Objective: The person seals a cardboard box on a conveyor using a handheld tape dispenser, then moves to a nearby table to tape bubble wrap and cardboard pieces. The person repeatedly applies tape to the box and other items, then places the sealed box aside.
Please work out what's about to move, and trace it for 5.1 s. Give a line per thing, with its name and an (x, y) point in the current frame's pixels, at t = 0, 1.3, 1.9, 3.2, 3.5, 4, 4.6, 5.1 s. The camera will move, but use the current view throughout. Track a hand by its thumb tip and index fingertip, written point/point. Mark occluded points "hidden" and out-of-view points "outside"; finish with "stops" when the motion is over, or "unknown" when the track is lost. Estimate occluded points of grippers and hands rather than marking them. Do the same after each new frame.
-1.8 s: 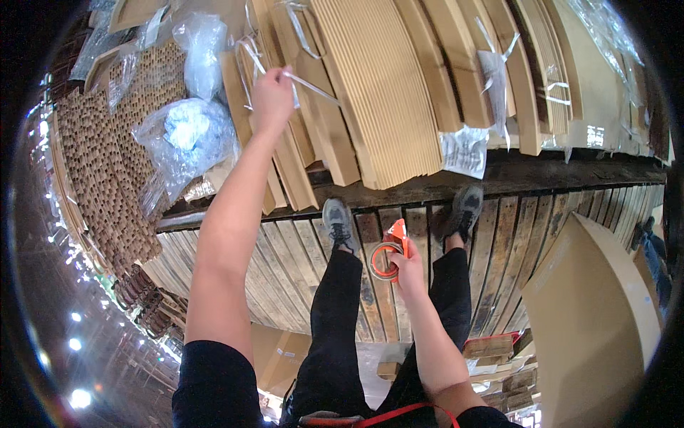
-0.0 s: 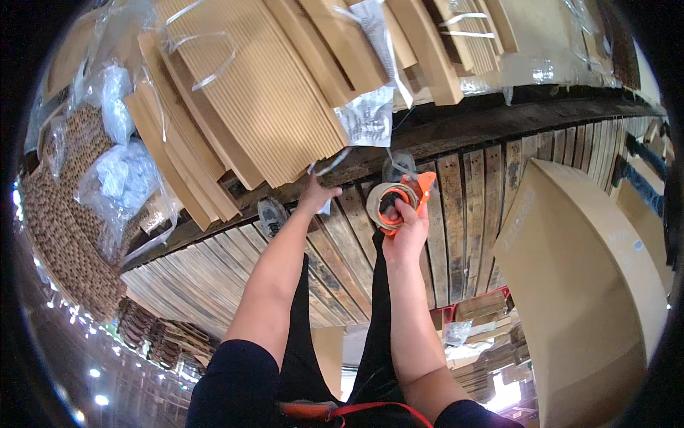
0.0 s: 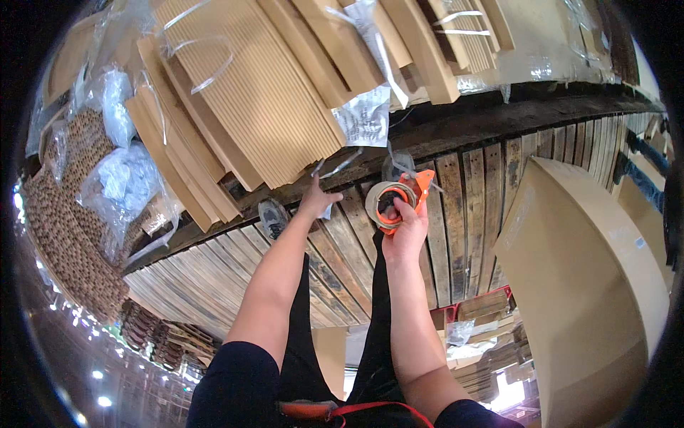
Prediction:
orange tape dispenser: (398, 202) (368, 211) (404, 220) (406, 213) (414, 218) (412, 219) (410, 226) (396, 340)
long white plastic strap: (344, 162) (449, 172) (443, 120) hidden hidden hidden hidden hidden
knotted white plastic strap: (376, 41) (376, 41) (376, 41) (376, 41) (376, 41) (405, 90) (337, 146) (441, 226)
printed white paper label: (363, 118) (421, 128) hidden hidden hidden hidden hidden hidden
greyish paper slip: (366, 24) (366, 24) (366, 24) (339, 133) (466, 116) hidden hidden hidden
small white packet: (326, 211) (350, 200) (365, 164) hidden hidden hidden (305, 210) (281, 290)
left hand: (342, 194)/(312, 165) (373, 170)/(376, 191) (372, 139)/(369, 141) (332, 145)/(327, 149) (393, 157)/(379, 135) (408, 82)/(407, 75) (320, 196)/(313, 181) (314, 281)/(304, 257)
right hand: (397, 200)/(407, 183) (371, 210)/(382, 198) (407, 225)/(403, 206) (408, 212)/(421, 201) (414, 217)/(429, 207) (414, 218)/(426, 208) (412, 224)/(426, 213) (397, 342)/(439, 317)

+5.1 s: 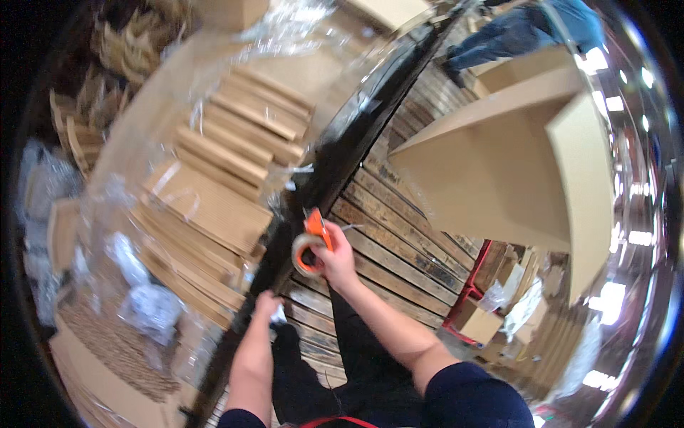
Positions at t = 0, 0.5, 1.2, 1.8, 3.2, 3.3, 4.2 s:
orange tape dispenser: (312, 246) (437, 364) (499, 301) (441, 289) (277, 288) (264, 271) (365, 141)
knotted white plastic strap: (348, 227) hidden hidden (348, 249) stops
small white packet: (278, 315) (225, 423) (640, 181) hidden hidden hidden hidden
long cardboard edge protectors: (180, 284) (180, 284) (180, 284) (180, 284) (176, 296) (180, 291) (319, 128)
folded cardboard strip: (217, 173) (217, 173) (217, 173) (217, 173) (217, 173) (217, 173) (218, 150)
left hand: (290, 292)/(278, 286) (228, 398)/(237, 399) (613, 184)/(596, 175) (262, 381)/(257, 387) (205, 333)/(207, 337) (207, 335)/(212, 340) (259, 163)/(241, 177)
right hand: (312, 245)/(316, 219) (436, 360)/(434, 361) (500, 296)/(499, 288) (436, 290)/(439, 276) (276, 288)/(267, 280) (257, 274)/(248, 269) (361, 144)/(357, 156)

